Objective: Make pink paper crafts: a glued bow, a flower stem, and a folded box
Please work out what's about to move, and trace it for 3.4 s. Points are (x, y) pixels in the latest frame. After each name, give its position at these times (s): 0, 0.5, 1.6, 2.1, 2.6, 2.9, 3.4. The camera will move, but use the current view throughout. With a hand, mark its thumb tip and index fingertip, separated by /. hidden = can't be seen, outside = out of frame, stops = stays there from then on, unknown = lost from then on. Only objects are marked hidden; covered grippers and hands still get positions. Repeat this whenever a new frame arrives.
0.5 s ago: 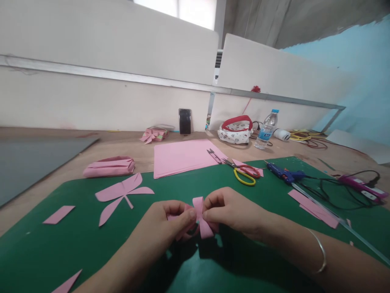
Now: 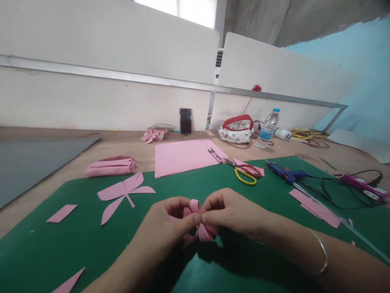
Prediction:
pink paper bow: (200, 221) (200, 217) hidden (152, 245) (153, 225) (161, 225) (163, 227)
blue hot glue gun: (285, 173) (285, 173) (287, 172) (336, 133) (229, 206) (221, 216) (220, 217)
left hand: (207, 214)/(201, 214) (199, 216)/(198, 204) unknown
right hand: (208, 224)/(207, 231) (204, 201)/(204, 205) (305, 178)/(286, 169) (304, 135)/(297, 144) (218, 247)/(225, 218) (210, 235)/(224, 224) (205, 231)/(222, 229)

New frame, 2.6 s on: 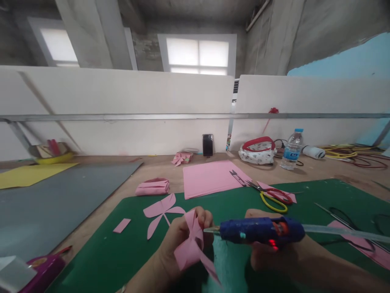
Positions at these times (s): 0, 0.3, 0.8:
blue hot glue gun: (259, 230) (252, 241) (251, 242)
left hand: (204, 227)/(199, 226) (209, 237)/(206, 231) (208, 239)/(206, 231)
right hand: (252, 271)/(256, 244) (242, 261)/(256, 251) (238, 256)/(254, 257)

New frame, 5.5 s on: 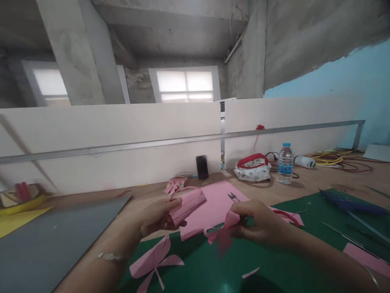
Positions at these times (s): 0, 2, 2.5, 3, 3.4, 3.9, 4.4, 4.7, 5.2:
pink paper bow: (225, 230) (222, 221) (219, 222) (218, 228) (220, 231) (218, 231) (216, 225) (218, 229) (216, 223)
folded pink paper box: (187, 204) (211, 205) (217, 214) (220, 218) (220, 221) (219, 219) (216, 213) (219, 218) (217, 211)
right hand: (228, 233)/(231, 235) (226, 218)/(231, 201) (226, 224)/(229, 187) (225, 232)/(223, 194) (229, 231)/(224, 195) (225, 233)/(225, 190) (233, 203)/(229, 189) (229, 217)/(222, 216) (235, 196)/(234, 199)

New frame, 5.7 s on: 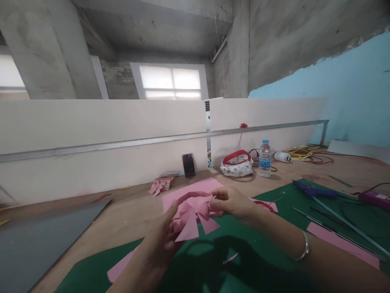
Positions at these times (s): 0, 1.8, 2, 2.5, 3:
pink paper bow: (195, 213) (153, 192) (155, 192) (153, 195) (153, 195)
folded pink paper box: (195, 203) (153, 186) (155, 186) (153, 190) (153, 190)
left hand: (184, 203)/(190, 206) (152, 177)/(149, 177) (153, 179)/(151, 179) (146, 179)/(144, 179) (147, 163)/(144, 163)
right hand: (206, 204)/(206, 202) (197, 240)/(199, 249) (197, 240)/(199, 250) (196, 240)/(199, 251) (199, 240)/(202, 252)

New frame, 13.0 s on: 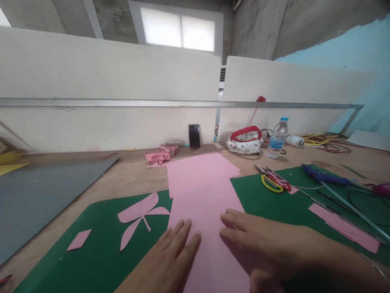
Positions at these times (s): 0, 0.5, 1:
pink paper sheet: (208, 228) (215, 241) (225, 252)
right hand: (250, 280)/(222, 239) outside (236, 205)/(230, 196)

